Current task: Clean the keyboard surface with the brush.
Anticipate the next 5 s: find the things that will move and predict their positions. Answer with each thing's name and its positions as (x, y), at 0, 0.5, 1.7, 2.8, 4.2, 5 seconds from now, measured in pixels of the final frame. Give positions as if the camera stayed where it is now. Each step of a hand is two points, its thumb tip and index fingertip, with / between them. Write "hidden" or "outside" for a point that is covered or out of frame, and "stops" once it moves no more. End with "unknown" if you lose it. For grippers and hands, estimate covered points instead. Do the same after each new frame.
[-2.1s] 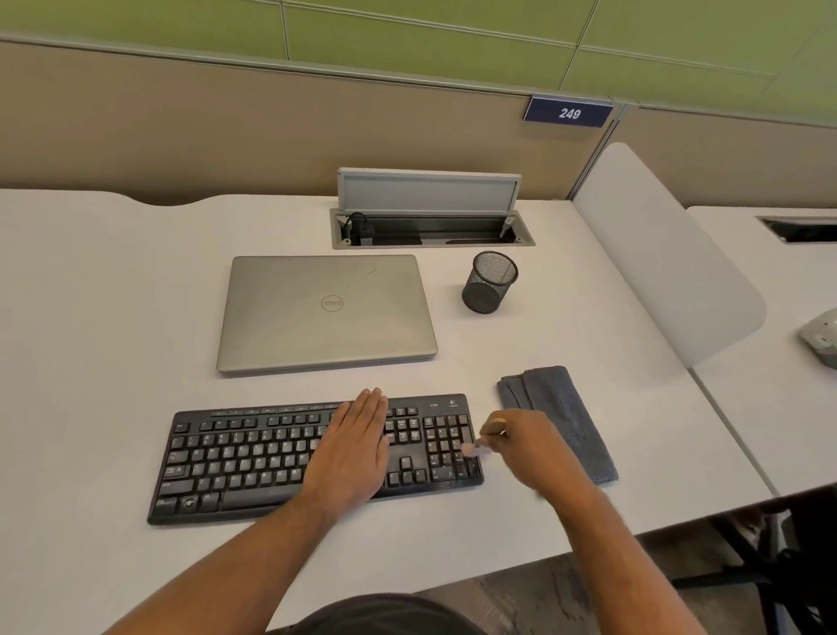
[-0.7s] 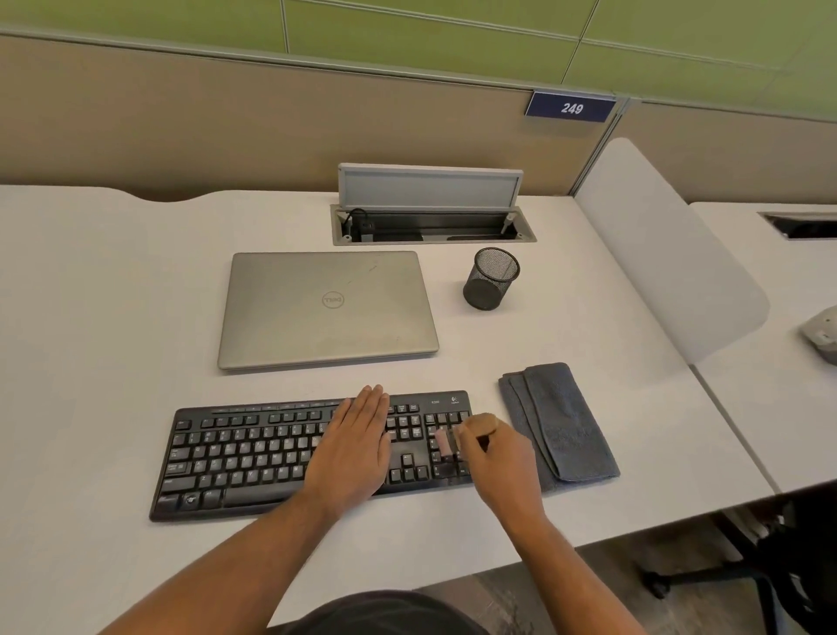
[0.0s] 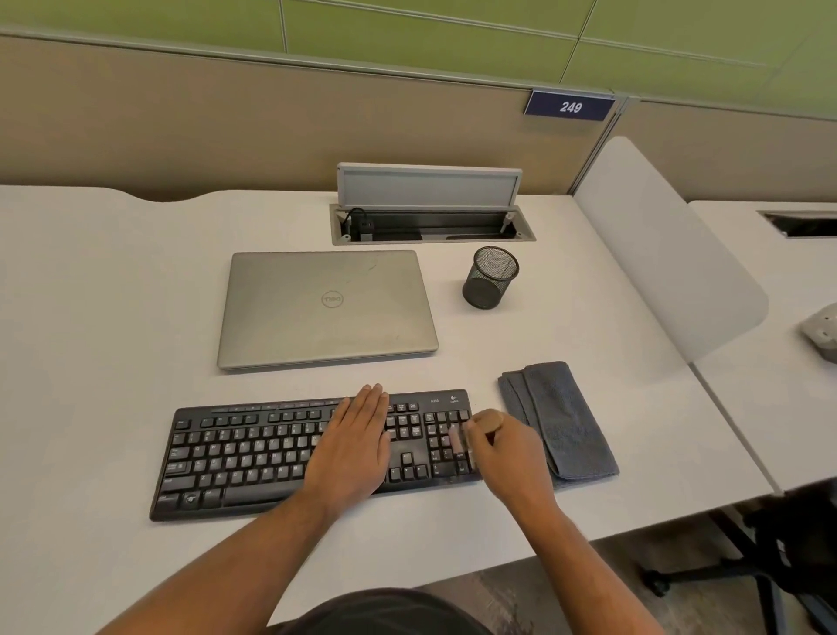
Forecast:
small wooden brush with pink bristles: (475, 432) (477, 447) (443, 456) (493, 448) (441, 492) (516, 475)
right hand: (473, 422)/(474, 449) (482, 427)/(487, 465) (436, 456)/(429, 455) (495, 440)/(496, 468) (429, 488)/(429, 491) (513, 466)/(501, 479)

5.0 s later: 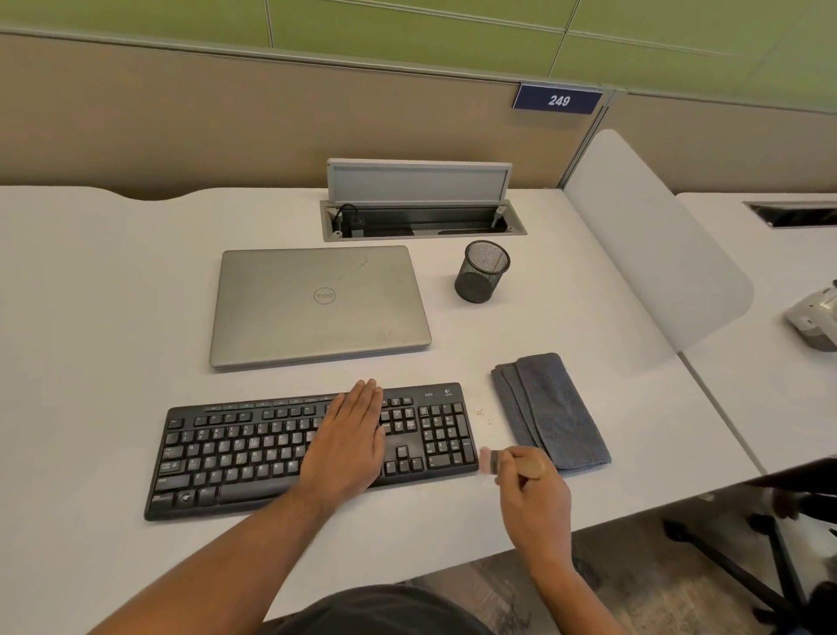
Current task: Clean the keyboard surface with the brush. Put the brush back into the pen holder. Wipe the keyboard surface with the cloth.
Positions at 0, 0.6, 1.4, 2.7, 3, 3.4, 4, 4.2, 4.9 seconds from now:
small wooden brush with pink bristles: (510, 463) (492, 376) (462, 312) (455, 323) stops
dark grey cloth: (551, 412) (551, 412) (551, 412) (469, 408) (424, 391) (355, 401) (404, 393) (445, 380) (386, 392)
left hand: (383, 424)/(377, 385) (383, 425)/(377, 386) (383, 423)/(374, 389) (260, 424)/(251, 390) (248, 429)/(241, 392) stops
right hand: (507, 456)/(496, 469) (483, 374)/(476, 376) (452, 352)/(456, 306) (491, 395)/(479, 385) (419, 415)/(436, 381) (370, 433)/(361, 397) (418, 429)/(413, 406) (447, 409)/(447, 393) (393, 427)/(385, 407)

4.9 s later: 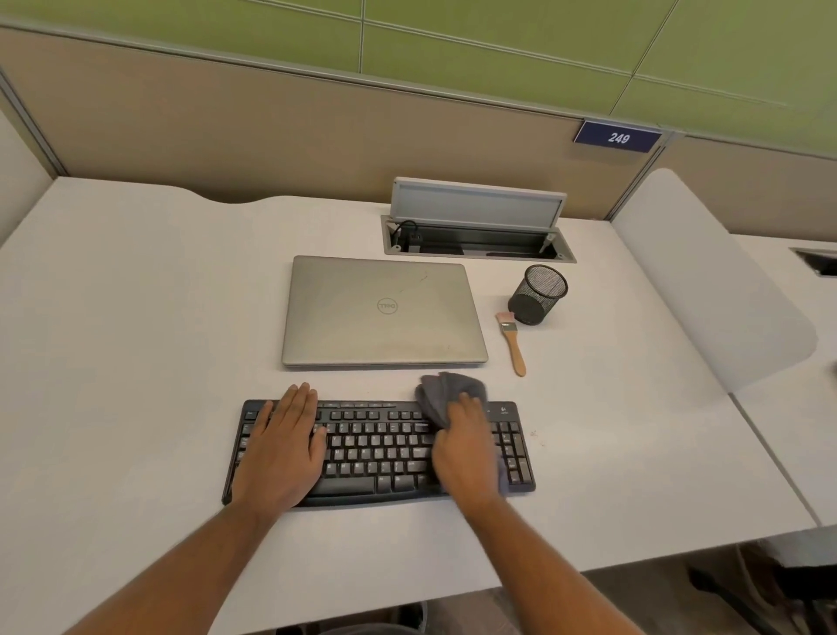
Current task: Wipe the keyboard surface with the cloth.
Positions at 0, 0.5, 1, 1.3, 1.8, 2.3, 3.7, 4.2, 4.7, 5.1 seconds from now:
dark grey cloth: (454, 405) (460, 403) (446, 451) (452, 425) (447, 460) (480, 467) (397, 420) (360, 426) (379, 425) (397, 473)
left hand: (319, 429)/(309, 393) (318, 429)/(309, 394) (318, 430)/(310, 398) (317, 430)/(310, 396) (320, 430)/(309, 395) (319, 429)/(309, 397) (315, 426)/(305, 395) (310, 427)/(312, 397) (310, 431)/(307, 401) (279, 433)/(282, 395)
right hand: (453, 440)/(444, 419) (476, 426)/(457, 401) (456, 486)/(442, 451) (473, 456)/(458, 434) (450, 496)/(439, 473) (477, 515)/(475, 484) (386, 435)/(391, 394) (332, 436)/(341, 402) (357, 431)/(370, 389) (366, 497)/(379, 448)

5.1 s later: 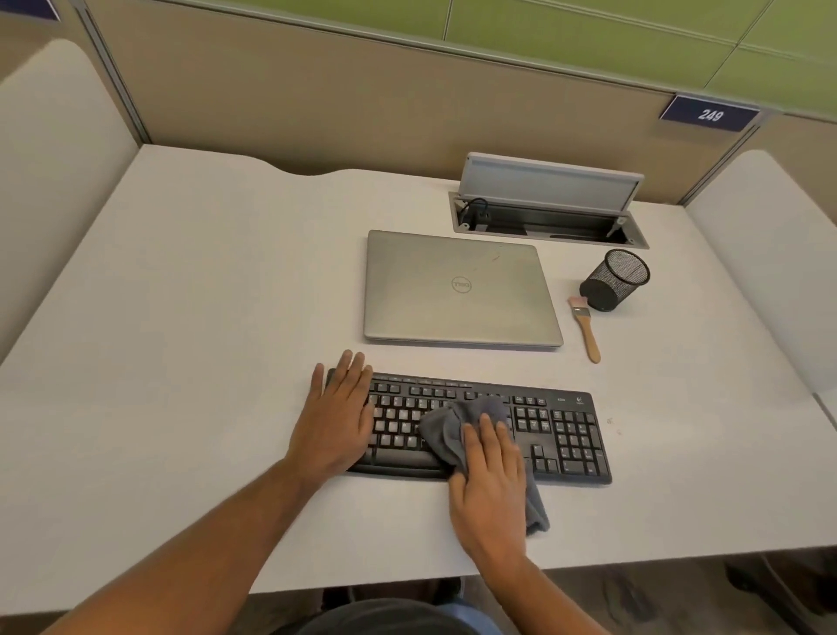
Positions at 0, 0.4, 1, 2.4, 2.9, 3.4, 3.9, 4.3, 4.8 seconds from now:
dark grey cloth: (481, 449) (428, 428) (410, 403) (359, 395) (360, 401) (388, 459) (358, 451) (433, 420) (436, 411)
left hand: (368, 402)/(366, 366) (356, 398)/(364, 367) (350, 400)/(365, 365) (312, 391)/(327, 355) (318, 395)/(328, 357) (319, 391)/(327, 357) (319, 392)/(329, 357) (319, 391)/(329, 358) (313, 397)/(325, 366)
right hand: (454, 469)/(461, 424) (427, 451)/(425, 411) (407, 414)/(406, 372) (346, 415)/(335, 377) (352, 428)/(332, 394) (383, 488)/(358, 480) (353, 477)/(323, 448) (393, 407)/(424, 370) (397, 399)/(399, 366)

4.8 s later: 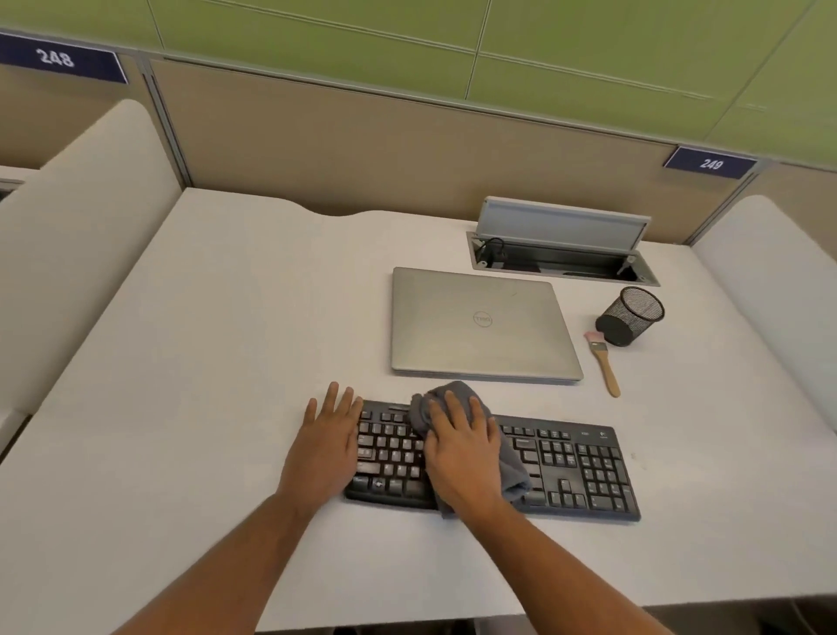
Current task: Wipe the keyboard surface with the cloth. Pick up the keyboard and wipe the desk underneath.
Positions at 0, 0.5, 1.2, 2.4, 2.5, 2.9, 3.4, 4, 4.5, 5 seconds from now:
dark grey cloth: (467, 443) (425, 438) (546, 458) (550, 453) (552, 451) (612, 467) (534, 484) (396, 562) (524, 542) (376, 498)
black keyboard: (489, 460) (489, 460) (489, 460) (489, 460) (489, 460) (489, 460) (489, 460) (498, 456) (537, 413) (515, 343)
left hand: (348, 427)/(357, 396) (365, 446)/(365, 405) (360, 442)/(366, 405) (360, 441)/(368, 404) (360, 443)/(369, 405) (426, 461)/(422, 409) (436, 521)/(450, 408) (448, 508)/(477, 409) (479, 447)/(490, 387) (466, 375)/(469, 331)
right hand: (429, 430)/(429, 397) (393, 436)/(391, 402) (522, 446)/(518, 418) (518, 460)/(515, 420) (522, 458)/(512, 419) (578, 465)/(581, 432) (513, 481)/(507, 447) (372, 590)/(369, 556) (485, 520)/(497, 491) (343, 506)/(341, 462)

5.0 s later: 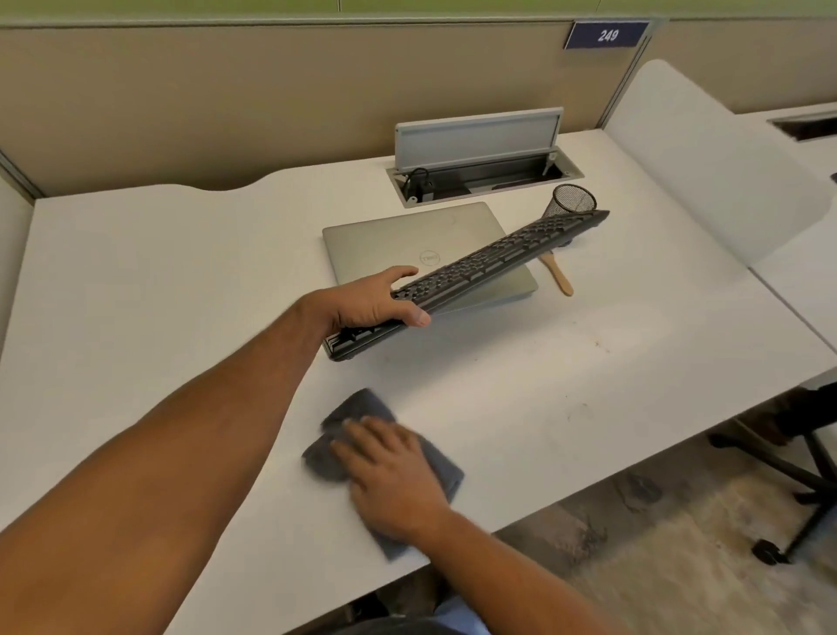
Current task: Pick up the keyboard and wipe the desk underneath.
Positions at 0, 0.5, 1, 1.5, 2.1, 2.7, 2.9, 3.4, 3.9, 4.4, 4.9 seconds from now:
dark grey cloth: (379, 465) (357, 423) (528, 353) (539, 343) (533, 436) (666, 422) (673, 384) (615, 325) (709, 440) (744, 413) (665, 356)
black keyboard: (468, 276) (467, 262) (482, 280) (497, 284) (505, 336) (500, 374) (501, 374) (512, 378) stops
left hand: (432, 324)/(420, 277) (428, 311)/(420, 267) (440, 323)/(436, 282) (462, 326)/(457, 287) (469, 386)/(465, 326) (461, 437)/(459, 340) (465, 439)/(461, 339) (528, 412)/(513, 321) (527, 415)/(521, 324) (526, 423)/(520, 329) (521, 427)/(513, 335)
right hand: (350, 484)/(334, 445) (340, 426)/(322, 398) (499, 342)/(502, 319) (517, 328)/(529, 310) (505, 433)/(497, 402) (669, 402)/(682, 386) (679, 363)/(691, 352) (612, 311)/(625, 304) (712, 442)/(712, 436) (752, 381)/(744, 357) (647, 339)/(639, 311)

